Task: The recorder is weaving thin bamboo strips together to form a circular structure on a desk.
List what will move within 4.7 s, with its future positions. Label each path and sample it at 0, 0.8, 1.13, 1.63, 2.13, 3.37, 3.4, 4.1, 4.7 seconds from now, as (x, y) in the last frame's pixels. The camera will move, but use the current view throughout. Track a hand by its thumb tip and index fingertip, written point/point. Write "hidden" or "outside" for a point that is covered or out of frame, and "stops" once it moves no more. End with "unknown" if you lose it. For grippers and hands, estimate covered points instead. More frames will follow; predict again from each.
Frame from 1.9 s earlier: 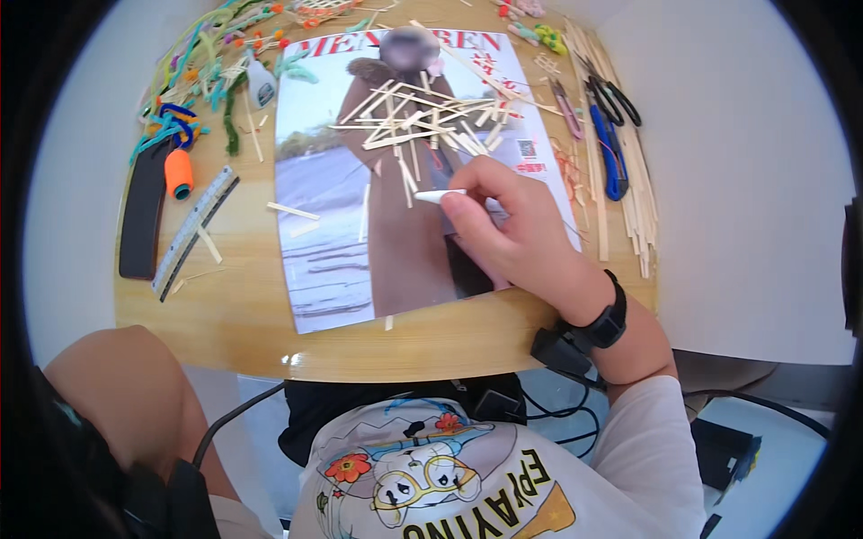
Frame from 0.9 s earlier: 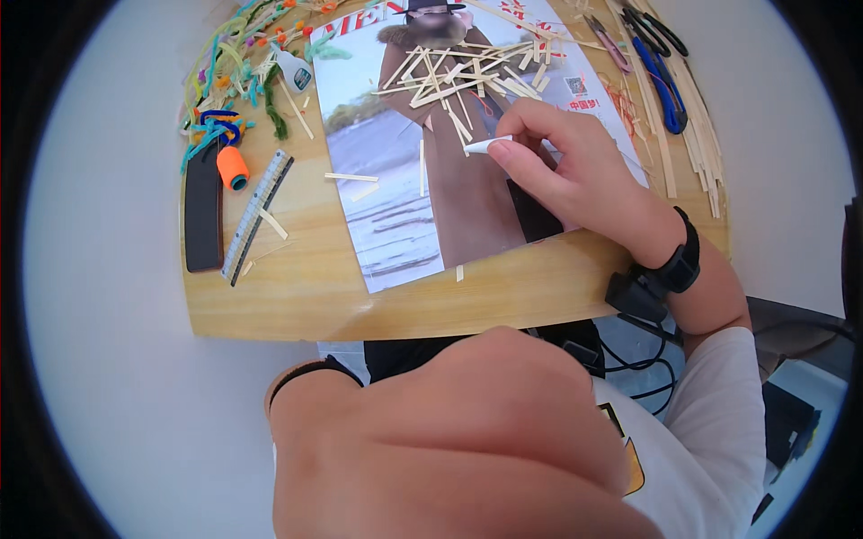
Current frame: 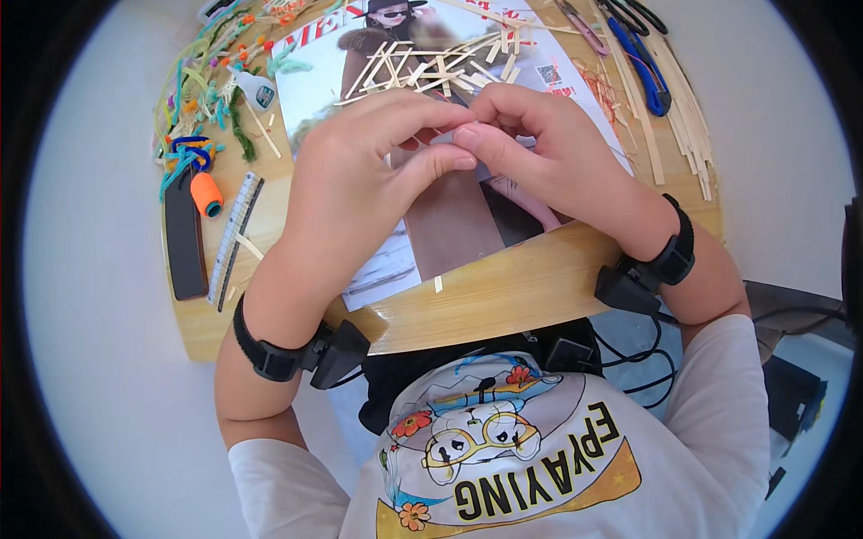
white conical glue cap: (451, 139) (449, 128) (452, 115) (459, 127) (456, 126) (458, 123) (458, 122) (452, 141) (459, 129)
left hand: (461, 156)/(461, 117) (439, 142)/(434, 109) (433, 142)/(428, 107) (437, 152)/(431, 126) (444, 148)/(430, 127) (441, 147)/(440, 122) (440, 146)/(441, 121) (457, 161)/(421, 142) (450, 152)/(444, 129)
right hand: (457, 141)/(466, 145) (466, 119)/(420, 122) (465, 115)/(434, 119) (465, 126)/(439, 122) (460, 127)/(440, 121) (466, 123)/(436, 129) (467, 123)/(436, 131) (457, 137)/(428, 143) (462, 130)/(444, 147)

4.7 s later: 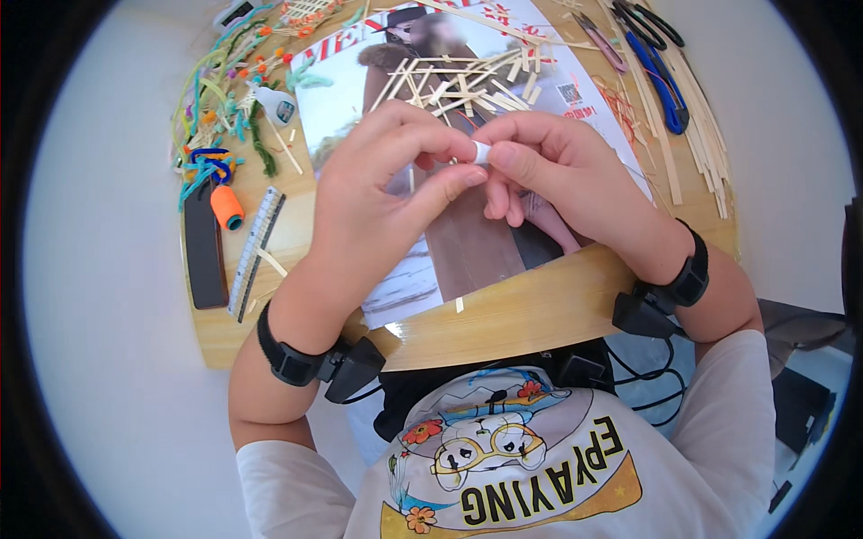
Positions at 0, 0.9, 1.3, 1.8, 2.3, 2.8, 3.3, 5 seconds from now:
white conical glue cap: (481, 154) (479, 155) (483, 158) (481, 154) (487, 144) (545, 87) (543, 106) (517, 157)
small white glue bottle: (276, 105) (276, 105) (276, 105) (276, 105) (273, 93) (428, 150) (440, 162) (463, 178)
left hand: (472, 176)/(466, 154) (468, 178)/(445, 159) (472, 179)/(462, 157) (441, 160)/(411, 142) (295, 92)/(268, 88) (477, 174)/(460, 144) (485, 191)/(465, 154) (503, 213)/(476, 174)
right hand: (484, 155)/(466, 170) (485, 159)/(460, 160) (485, 154)/(470, 180) (489, 155)/(465, 165) (493, 147)/(462, 143) (544, 99)/(512, 70) (547, 111)/(509, 92) (510, 167)/(483, 135)

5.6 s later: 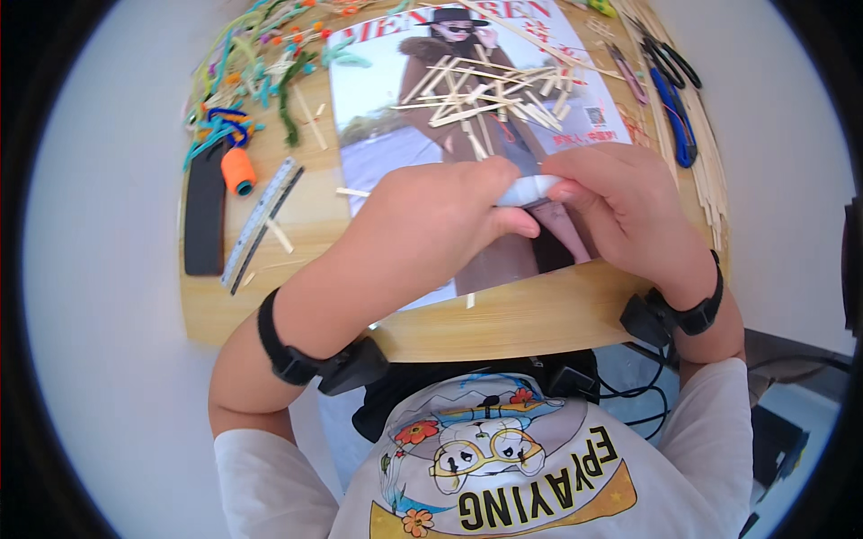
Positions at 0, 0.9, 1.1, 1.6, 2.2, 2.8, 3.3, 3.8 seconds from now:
white conical glue cap: (549, 186) (155, 159) (160, 159) (199, 126) (375, 43) (555, 161) (543, 181) (563, 167)
small white glue bottle: (515, 194) (173, 171) (178, 169) (219, 156) (406, 131) (489, 175) (499, 191) (490, 180)
left hand: (533, 235)/(504, 195) (181, 160)/(163, 166) (189, 165)/(169, 174) (191, 163)/(176, 177) (413, 130)/(415, 100) (522, 199)/(508, 178) (524, 217)/(511, 188) (523, 198)/(509, 187)
right hand: (554, 195)/(549, 178) (542, 162)/(518, 135) (531, 182)/(512, 159) (528, 204)/(512, 182) (562, 160)/(544, 99) (567, 163)/(546, 142) (548, 187)/(533, 171) (565, 173)/(538, 143)

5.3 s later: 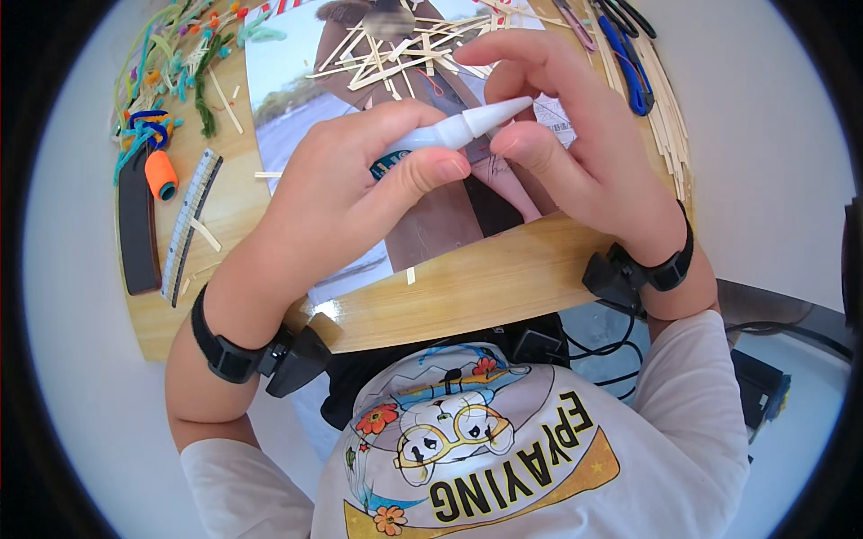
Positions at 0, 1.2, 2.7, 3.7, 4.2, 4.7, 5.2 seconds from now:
white conical glue cap: (496, 115) (485, 128) (478, 144) (79, 169) (95, 198) (100, 188) hidden
small white glue bottle: (418, 146) (430, 144) (436, 156) (100, 168) (108, 181) (117, 193) hidden
left hand: (467, 168)/(443, 150) (478, 184)/(453, 152) (475, 194)/(447, 153) (103, 163)/(84, 159) (112, 189)/(78, 174) (118, 191)/(75, 185) (197, 111)/(185, 87)
right hand: (485, 126)/(459, 67) (473, 140)/(483, 148) (485, 150)/(495, 140) (494, 74)/(465, 53) (487, 97)/(459, 78) (489, 104)/(458, 86) (513, 43)/(497, 26)

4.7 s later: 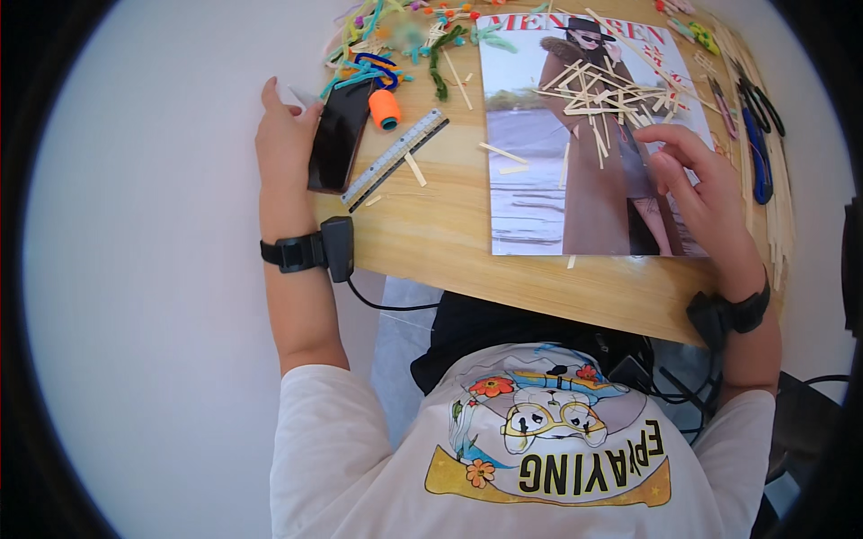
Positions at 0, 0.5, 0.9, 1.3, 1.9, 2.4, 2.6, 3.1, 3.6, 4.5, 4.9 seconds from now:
teal pipe cleaner: hidden hidden hidden hidden hidden hidden hidden hidden hidden (491, 34) (507, 27)
left hand: (318, 106)/(272, 82) (450, 77)/(436, 54) (575, 128)/(571, 100) (559, 114)/(556, 105) (555, 110)/(551, 104) (567, 111)/(564, 102) (564, 108)/(559, 101) (361, 73)/(359, 61) (350, 65)/(346, 59) (473, 38)/(476, 31) (497, 25)/(515, 24)
right hand: (656, 158)/(638, 139) (679, 118)/(670, 101) (650, 148)/(656, 134) (688, 143)/(694, 141) (713, 52)/(714, 59) outside outside (671, 115)/(654, 97) (683, 126)/(664, 112) (674, 134)/(657, 119) (707, 112)/(692, 96)

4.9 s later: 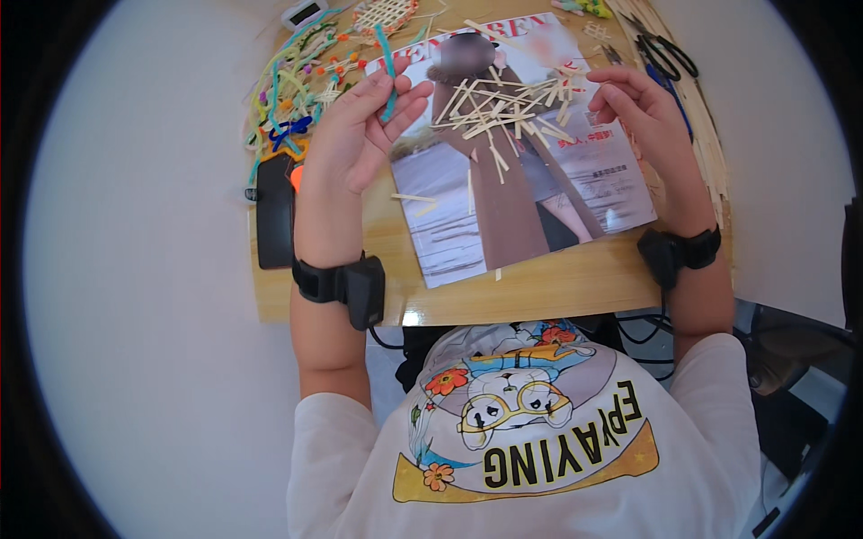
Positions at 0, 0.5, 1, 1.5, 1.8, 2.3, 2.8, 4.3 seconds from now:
teal pipe cleaner: (390, 73) (439, 97) (438, 88) (288, 63) (440, 64) (500, 113) (518, 131) (504, 170)
black scissors: (659, 50) (659, 50) (655, 46) (662, 40) (636, 78) (535, 157) (540, 164) (536, 209)
left hand: (379, 76)/(398, 65) (431, 107)/(440, 91) (431, 105)/(441, 93) (297, 83)/(304, 68) (428, 95)/(432, 89) (479, 130)/(472, 121) (494, 147)/(497, 135) (503, 197)/(536, 158)
right hand: (602, 88)/(584, 76) (675, 92)/(677, 76) (670, 73)/(673, 58) (665, 45)/(663, 14) (605, 113)/(588, 58) (508, 208)/(503, 154) (516, 202)/(507, 152) (518, 263)/(511, 221)

